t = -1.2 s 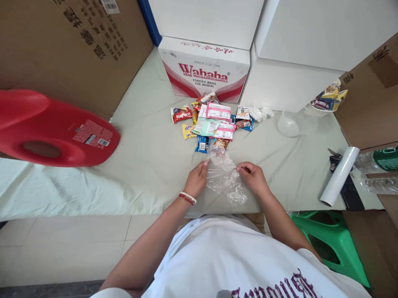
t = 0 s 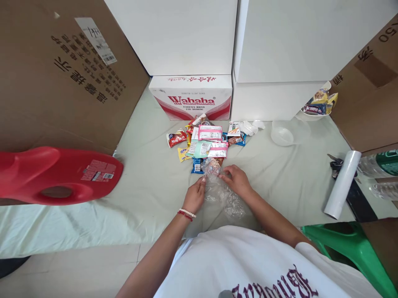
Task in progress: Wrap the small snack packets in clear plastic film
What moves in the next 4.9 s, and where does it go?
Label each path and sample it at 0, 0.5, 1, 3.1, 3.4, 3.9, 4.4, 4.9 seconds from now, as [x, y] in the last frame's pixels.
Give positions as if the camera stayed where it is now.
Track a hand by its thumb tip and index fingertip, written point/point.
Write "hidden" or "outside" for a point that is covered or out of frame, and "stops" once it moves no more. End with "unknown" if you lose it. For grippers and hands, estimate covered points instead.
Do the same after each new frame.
clear plastic film sheet: [219, 189] [222, 185] [232, 180] [217, 200] [218, 196] stops
pink and white snack packet: [218, 150] [218, 150] [218, 150] [225, 156] [230, 159] [233, 159] [237, 150] [208, 131]
left hand: [206, 178]/[209, 176] [199, 176]/[202, 174] [222, 197]/[228, 192] [215, 208]/[215, 191] stops
right hand: [222, 175]/[223, 174] [252, 163]/[252, 167] [252, 167]/[253, 171] [226, 167]/[224, 147] [226, 161]/[230, 149] [232, 158]/[236, 150] [237, 159]/[236, 144] [211, 140]/[204, 123]

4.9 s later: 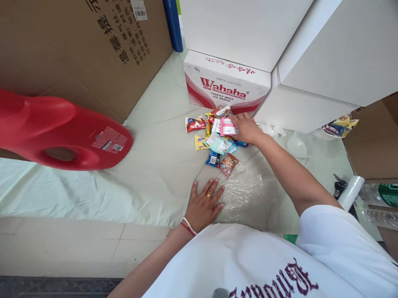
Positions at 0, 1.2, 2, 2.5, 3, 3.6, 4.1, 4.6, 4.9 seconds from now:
clear plastic film sheet: [241, 194] [241, 194] [241, 194] [241, 194] [260, 210] [264, 217] [256, 190] stops
pink and white snack packet: [229, 125] [286, 190] [245, 188] stops
pink and white snack packet: [227, 131] [279, 192] hidden hidden hidden hidden hidden hidden hidden
left hand: [223, 205]/[225, 188] [256, 186]/[256, 171] [236, 216]/[232, 184] [237, 215]/[231, 184] [227, 223]/[232, 207] [224, 207]/[223, 205] [218, 183]/[214, 178] [239, 189]/[240, 176] [219, 190]/[224, 185]
right hand: [231, 136]/[229, 116] [281, 193]/[280, 180] [250, 198]/[245, 179] [253, 196]/[247, 179] [269, 216]/[264, 199] [281, 214]/[275, 211] [272, 181]/[269, 179] [252, 168]/[244, 156] [263, 185]/[256, 178]

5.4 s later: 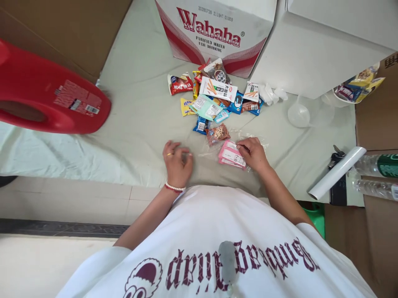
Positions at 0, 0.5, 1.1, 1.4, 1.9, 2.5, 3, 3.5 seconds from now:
clear plastic film sheet: [235, 153] [234, 157] [243, 161] [233, 155] [239, 156] [242, 159] [241, 161] [232, 151]
pink and white snack packet: [232, 155] [236, 158] [239, 159] [231, 154] [234, 154] [234, 157] [236, 159] [231, 152]
left hand: [189, 154]/[189, 154] [229, 163]/[235, 159] [231, 160]/[236, 159] [225, 161]/[229, 163] [231, 147]/[216, 127] [224, 157]/[224, 159] [234, 167]/[239, 160] [230, 170]/[239, 162]
right hand: [238, 146]/[235, 146] [237, 148]/[235, 151] [244, 139]/[242, 139] [236, 164]/[225, 156] [235, 167]/[224, 162] [235, 172]/[225, 170] [258, 165]/[260, 164] [238, 158]/[234, 160]

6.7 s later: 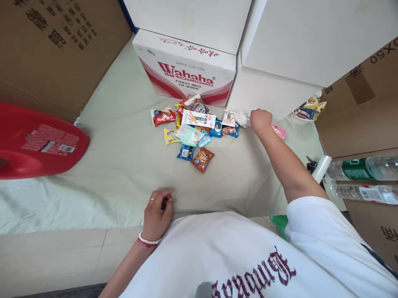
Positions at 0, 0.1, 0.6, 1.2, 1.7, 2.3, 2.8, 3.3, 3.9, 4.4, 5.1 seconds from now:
clear plastic film sheet: hidden [250, 118] [214, 177] [214, 174] [213, 176] [214, 181] [218, 179] [218, 180] [220, 187] [220, 192] [222, 191]
left hand: [171, 199]/[172, 194] [171, 200]/[170, 197] [218, 181]/[214, 185] [207, 187]/[201, 189] [212, 192]/[202, 194] [179, 188]/[170, 190] [218, 191]/[219, 186] [209, 179]/[212, 175] [209, 180]/[211, 181] [213, 189]/[215, 189] [207, 196]/[215, 195]

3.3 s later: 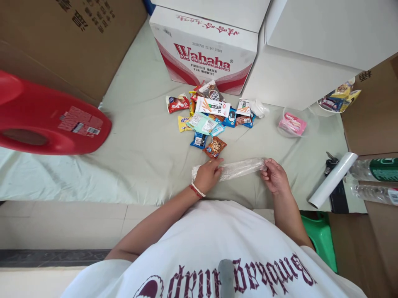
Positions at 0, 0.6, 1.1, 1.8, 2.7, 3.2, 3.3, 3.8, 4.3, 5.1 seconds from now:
clear plastic film sheet: [230, 170] [231, 176] [230, 181] [234, 180] [236, 171] [237, 176] [238, 178] [237, 180] [235, 181] [227, 174]
left hand: [221, 169]/[223, 164] [220, 170]/[222, 170] [224, 178]/[225, 178] [219, 184]/[227, 184] [218, 153]/[215, 159] [235, 169]/[234, 172] [241, 166]/[238, 171] [240, 168]/[241, 170] [236, 168]/[235, 170] [195, 162]/[192, 159]
right hand: [263, 161]/[267, 165] [265, 184]/[268, 188] [230, 173]/[229, 169] [234, 168]/[235, 171] [249, 167]/[250, 170] [247, 167]/[245, 169] [246, 168]/[244, 170] [243, 167]/[243, 168] [241, 168]/[243, 169] [260, 165]/[265, 166]

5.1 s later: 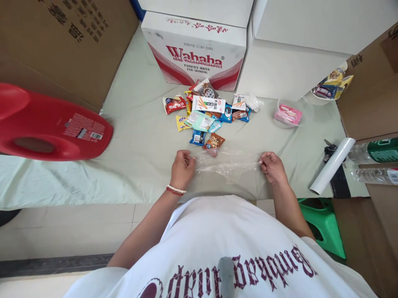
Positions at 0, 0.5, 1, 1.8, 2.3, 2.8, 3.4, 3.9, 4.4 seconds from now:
clear plastic film sheet: [228, 168] [240, 171] [246, 166] [242, 170] stops
brown cookie packet: [213, 144] [213, 144] [213, 144] [213, 144] [197, 142] [206, 135] [239, 156] stops
small blue snack packet: [198, 137] [198, 137] [198, 137] [198, 137] [198, 135] [198, 133] [219, 149] [234, 159] hidden
left hand: [196, 158]/[192, 156] [217, 179]/[221, 170] [225, 174]/[234, 168] [230, 180]/[231, 164] [228, 180]/[230, 163] [227, 176]/[226, 158] [219, 169]/[224, 160] [214, 164]/[221, 152] [214, 166]/[216, 152]
right hand: [259, 156]/[263, 157] [266, 158]/[266, 152] [264, 140]/[263, 141] [235, 149]/[227, 144] [202, 139]/[195, 139] [214, 143]/[204, 129] [243, 164]/[236, 149] [246, 163]/[240, 154] [244, 164]/[234, 150]

